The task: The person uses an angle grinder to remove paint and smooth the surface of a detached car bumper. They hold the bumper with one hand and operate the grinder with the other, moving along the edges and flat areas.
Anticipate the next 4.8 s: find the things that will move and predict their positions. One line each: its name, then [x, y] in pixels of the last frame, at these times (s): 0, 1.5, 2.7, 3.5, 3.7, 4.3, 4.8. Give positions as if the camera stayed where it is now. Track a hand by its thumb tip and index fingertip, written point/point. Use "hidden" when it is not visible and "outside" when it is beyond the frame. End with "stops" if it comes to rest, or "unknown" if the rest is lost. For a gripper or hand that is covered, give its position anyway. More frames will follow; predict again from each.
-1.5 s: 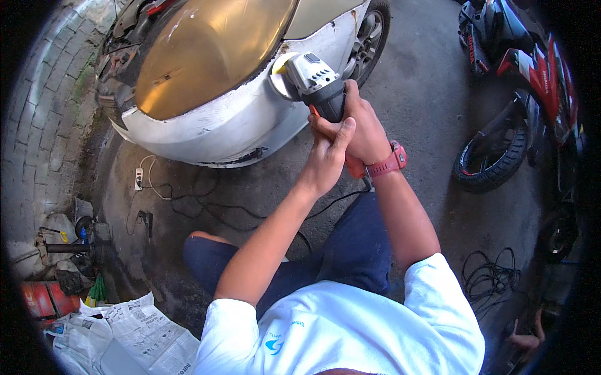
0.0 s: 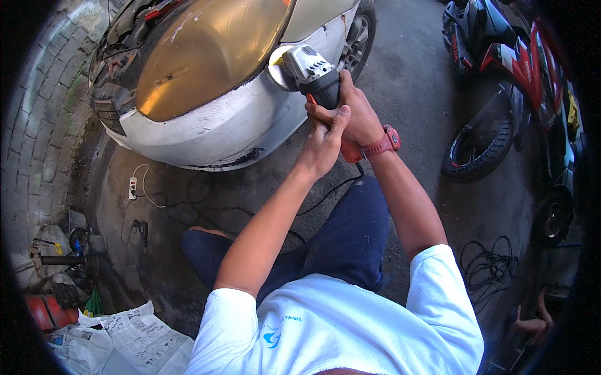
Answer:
orange and black angle grinder: [325, 92] [371, 81] [368, 65] [367, 64] [373, 66] [381, 54] [380, 51]
left hand: [346, 107]/[328, 97] [232, 21]/outside [233, 23]/outside unknown
right hand: [308, 108]/[332, 85] [354, 85]/[377, 76] [350, 72]/[368, 58] [350, 70]/[368, 56] [356, 70]/[374, 57] [363, 55]/[383, 44] [363, 55]/[384, 44]

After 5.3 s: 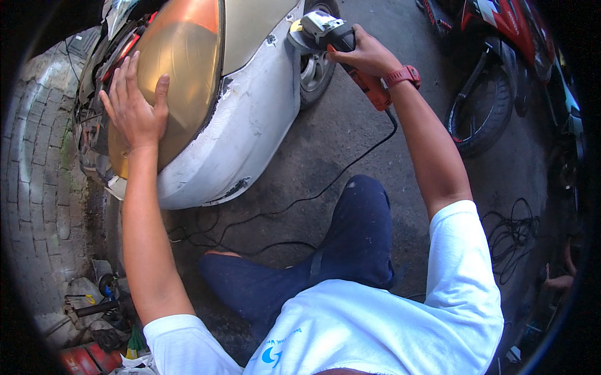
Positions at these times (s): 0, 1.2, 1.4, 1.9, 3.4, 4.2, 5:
orange and black angle grinder: [346, 49] [342, 49] [352, 44] [346, 39] [351, 30] [317, 202] [275, 229]
left hand: [168, 76]/[136, 51] [167, 78]/[136, 53] [166, 77]/[136, 53] [163, 79]/[134, 55] [165, 80]/[134, 55] [210, 159]/[172, 128] [282, 229]/[280, 228]
right hand: [325, 58]/[347, 37] [322, 57]/[343, 39] [331, 49]/[349, 36] [329, 44]/[342, 29] [334, 34]/[341, 22] [306, 197]/[318, 191] [280, 246]/[283, 221]

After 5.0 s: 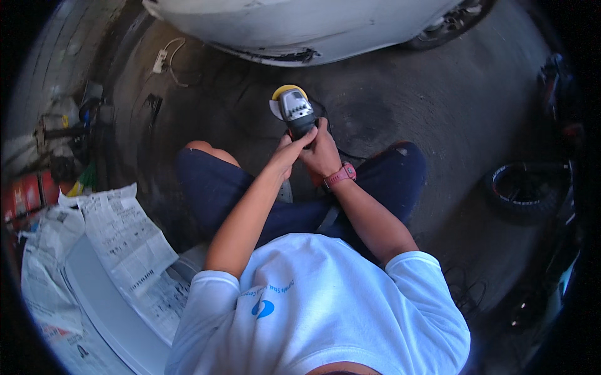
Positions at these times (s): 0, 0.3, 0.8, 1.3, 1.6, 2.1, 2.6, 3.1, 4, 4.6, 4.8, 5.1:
orange and black angle grinder: [301, 124] [275, 128] [272, 105] [269, 99] [261, 92] [263, 94] [242, 91] [243, 90] [254, 95] [255, 94] [244, 90] [221, 89]
left hand: [312, 128]/[305, 127] [284, 120]/[285, 122] [281, 100]/[290, 104] [280, 95]/[283, 98] [271, 89]/[276, 90] [273, 90]/[275, 91] [247, 84]/[248, 83] [250, 88]/[248, 85] [262, 96]/[260, 92] [261, 93]/[260, 89] [250, 86]/[246, 84] [219, 77]/[222, 78]
right hand: [295, 144]/[315, 123] [277, 157]/[288, 119] [276, 136]/[285, 100] [266, 128]/[282, 97] [256, 121]/[274, 92] [255, 121]/[274, 92] [210, 36]/[197, 4] [220, 23]/outside [220, 22]/outside [228, 15]/outside [231, 12]/outside [232, 49]/[217, 23]

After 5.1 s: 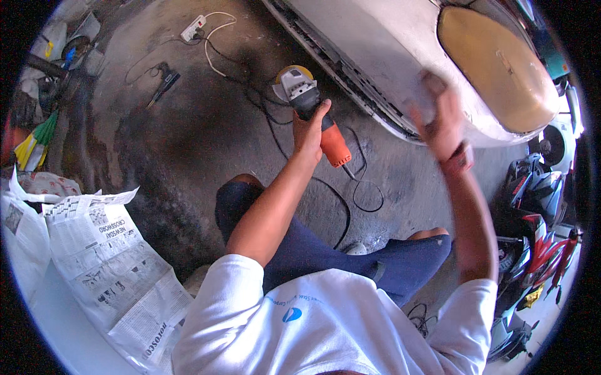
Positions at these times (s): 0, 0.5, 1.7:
orange and black angle grinder: [313, 112] [340, 110] [300, 120]
left hand: [326, 103]/[312, 98] [319, 111]/[346, 109] [317, 109]/[311, 113]
right hand: [401, 106]/[415, 77] [343, 164]/[345, 134] [371, 212]/[386, 192]

